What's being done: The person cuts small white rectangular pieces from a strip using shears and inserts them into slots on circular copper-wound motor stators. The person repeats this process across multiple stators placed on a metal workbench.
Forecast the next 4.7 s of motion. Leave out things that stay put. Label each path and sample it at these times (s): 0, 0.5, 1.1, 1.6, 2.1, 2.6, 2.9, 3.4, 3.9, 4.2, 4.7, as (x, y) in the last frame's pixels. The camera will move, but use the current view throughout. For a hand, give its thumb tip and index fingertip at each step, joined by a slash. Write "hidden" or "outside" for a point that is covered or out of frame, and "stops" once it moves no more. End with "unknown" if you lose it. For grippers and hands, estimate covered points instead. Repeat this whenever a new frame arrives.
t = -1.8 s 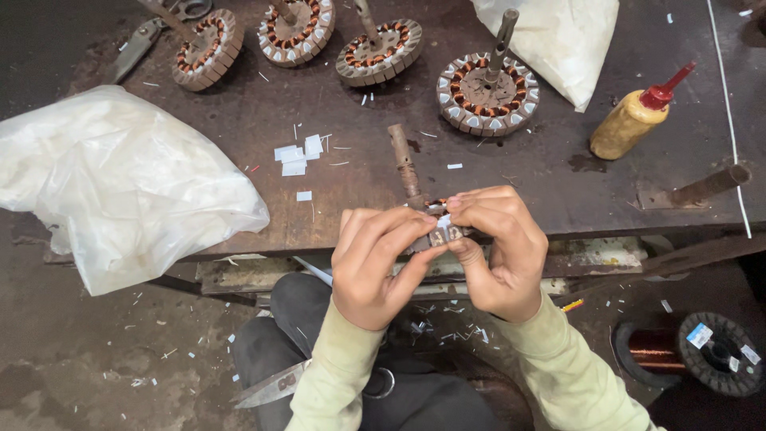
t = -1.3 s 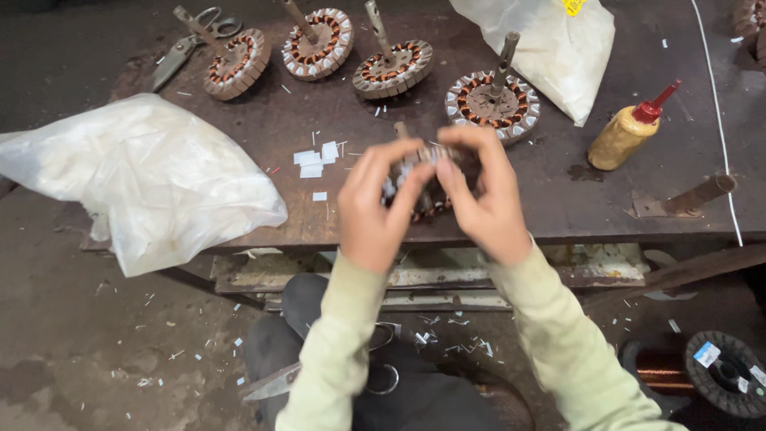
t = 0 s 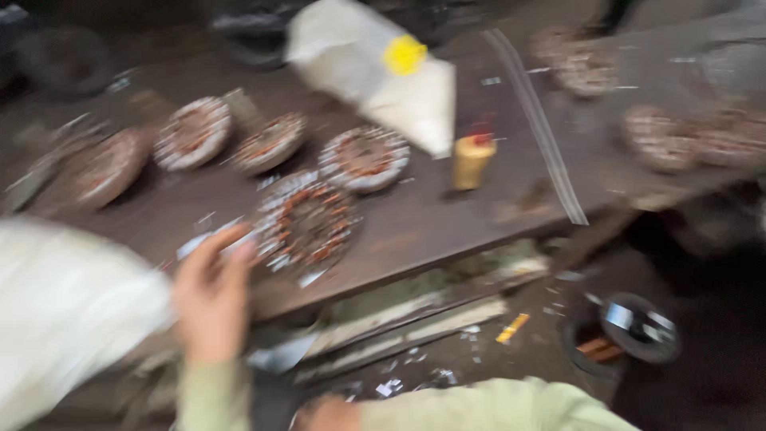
copper-wound stator with shaft: (309, 221) (309, 221) (309, 221) (309, 221) (309, 221) (309, 221) (309, 221) (309, 221) (297, 221) (307, 239) (297, 267)
small white paper piece: (245, 245) outside outside outside outside outside (262, 400) (313, 364) (322, 240) (306, 205) (284, 257)
left hand: (240, 253)/(234, 236) outside outside/(161, 421) outside outside outside/(227, 427) (259, 417)/(250, 397) (306, 370)/(296, 377) (281, 238)/(272, 228) (278, 184)/(280, 187) (261, 268)/(265, 248)

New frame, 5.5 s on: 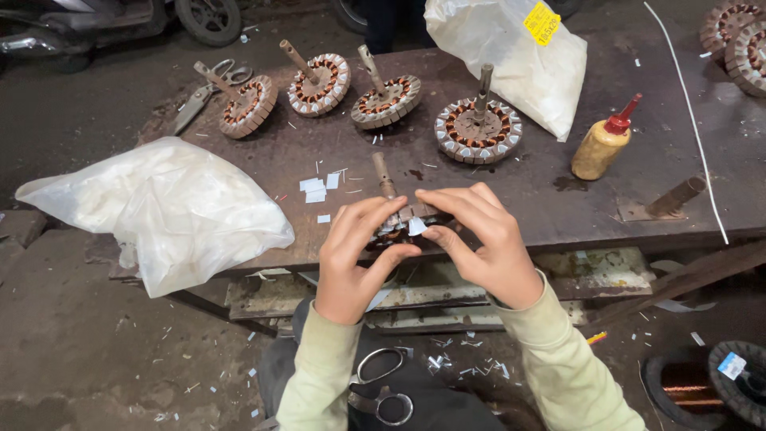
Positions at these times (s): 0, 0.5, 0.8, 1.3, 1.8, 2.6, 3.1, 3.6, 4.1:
copper-wound stator with shaft: (405, 227) (401, 225) (402, 230) (403, 234) (400, 229) (383, 197) (412, 196) (398, 198) (396, 191)
left hand: (412, 244)/(395, 203) (410, 239)/(397, 215) (413, 247)/(398, 227) (415, 254)/(399, 233) (410, 246)/(398, 224) (374, 195)/(371, 178) (396, 179)/(395, 158) (316, 187)/(309, 175) (314, 171)/(310, 163)
right hand: (427, 234)/(424, 196) (424, 234)/(429, 207) (428, 243)/(430, 220) (428, 249)/(432, 228) (423, 239)/(429, 220) (388, 185)/(397, 154) (398, 155)/(410, 128) (416, 193)/(433, 139) (421, 200)/(449, 148)

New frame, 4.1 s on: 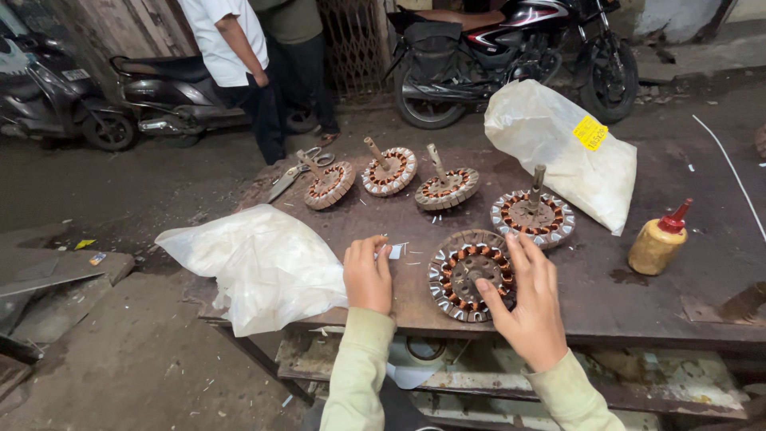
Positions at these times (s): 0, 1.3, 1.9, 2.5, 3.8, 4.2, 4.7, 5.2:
small white paper piece: hidden outside outside outside (298, 423) (268, 419) (286, 403) (260, 391)
left hand: (387, 249)/(385, 242) outside/(243, 430) outside/(298, 424) outside/(312, 424) outside/(285, 417) (274, 420)/(268, 392) (272, 406)/(277, 375) (262, 398)/(249, 370)
right hand: (485, 284)/(514, 241) outside outside outside outside outside outside outside

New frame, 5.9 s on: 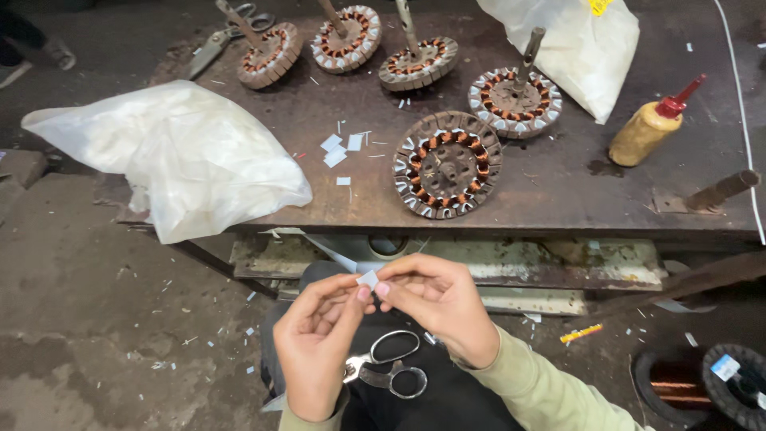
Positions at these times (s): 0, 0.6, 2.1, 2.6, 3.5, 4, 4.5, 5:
copper-wound stator with shaft: (448, 165) (448, 165) (468, 195) (476, 195) (472, 191) (439, 173) (444, 165) (431, 162)
small white paper piece: (369, 280) (408, 272) (492, 198) (496, 197) (487, 182) hidden hidden hidden
small white paper piece: (354, 142) (354, 142) (354, 142) (354, 142) (354, 142) (354, 142) (360, 170) (366, 199)
left hand: (362, 298)/(357, 280) (403, 274)/(390, 279) (476, 208)/(474, 170) (488, 207)/(477, 173) (481, 201)/(470, 172) (436, 138)/(430, 120) (378, 134)/(376, 122) (357, 151)/(351, 143)
right hand: (388, 291)/(378, 274) (412, 265)/(407, 256) (499, 206)/(509, 166) (511, 202)/(510, 168) (502, 191)/(501, 167) (446, 139)/(438, 107) (444, 184)/(444, 135) (436, 235)/(433, 188)

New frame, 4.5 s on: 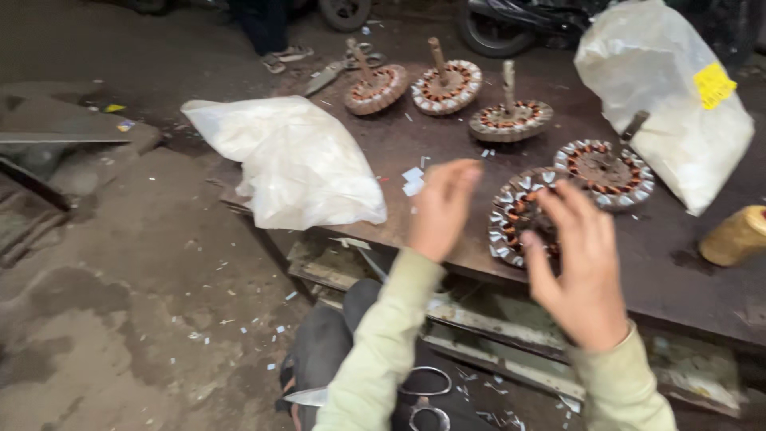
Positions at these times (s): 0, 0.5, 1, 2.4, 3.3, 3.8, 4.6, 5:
copper-wound stator with shaft: (539, 220) (524, 213) stops
large metal shears: (401, 400) (401, 400) (401, 400) (398, 363) (388, 355) (370, 365) (357, 413) (359, 415)
small white paper piece: (439, 204) (442, 231) (445, 263) (346, 327) (344, 337) (294, 345) (260, 330) (271, 331)
left hand: (470, 178)/(469, 167) (441, 188)/(438, 180) (442, 264)/(439, 253) (347, 339)/(340, 317) (346, 353)/(340, 330) (282, 359)/(279, 349) (261, 341)/(263, 309) (271, 341)/(273, 314)
right hand: (532, 237)/(544, 193) (510, 283)/(519, 239) (453, 384)/(445, 358) outside/(399, 380) (379, 423)/(408, 388) (381, 418)/(391, 404) outside outside

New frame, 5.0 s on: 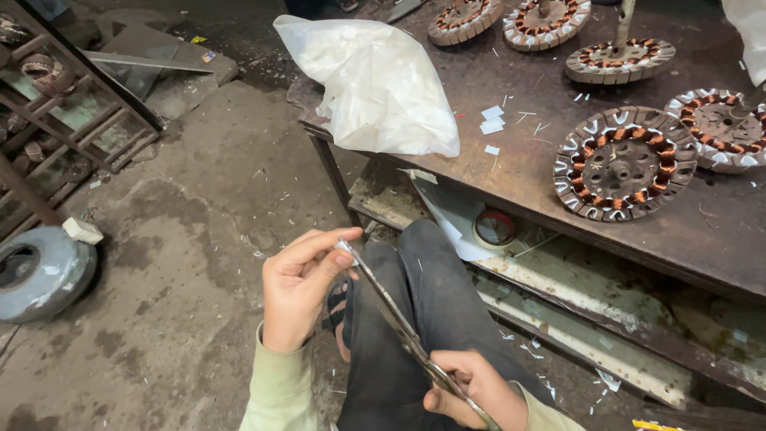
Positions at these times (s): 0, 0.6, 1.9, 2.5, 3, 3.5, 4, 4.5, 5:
copper-wound stator with shaft: (625, 164) (625, 164) (625, 164) (648, 179) (662, 205) (663, 207) (652, 210) (640, 205) (643, 202)
large metal shears: (413, 344) (438, 331) (452, 346) stops
small white paper piece: (345, 249) (399, 253) (566, 246) (655, 156) (662, 205) (682, 211) (662, 212) (653, 216) (655, 214)
left hand: (345, 255)/(350, 232) (393, 258)/(393, 245) (558, 239)/(553, 234) (633, 139)/(647, 133) (652, 196)/(672, 181) (648, 193)/(668, 179) (647, 216)/(656, 178) (639, 217)/(649, 183) (638, 214)/(650, 179)
right hand: (422, 402)/(448, 397) (453, 337)/(455, 312) (573, 255)/(580, 240) (674, 154)/(686, 149) (685, 211)/(699, 203) (679, 223)/(727, 199) (665, 226)/(695, 181) (645, 227)/(685, 194) (650, 221)/(687, 189)

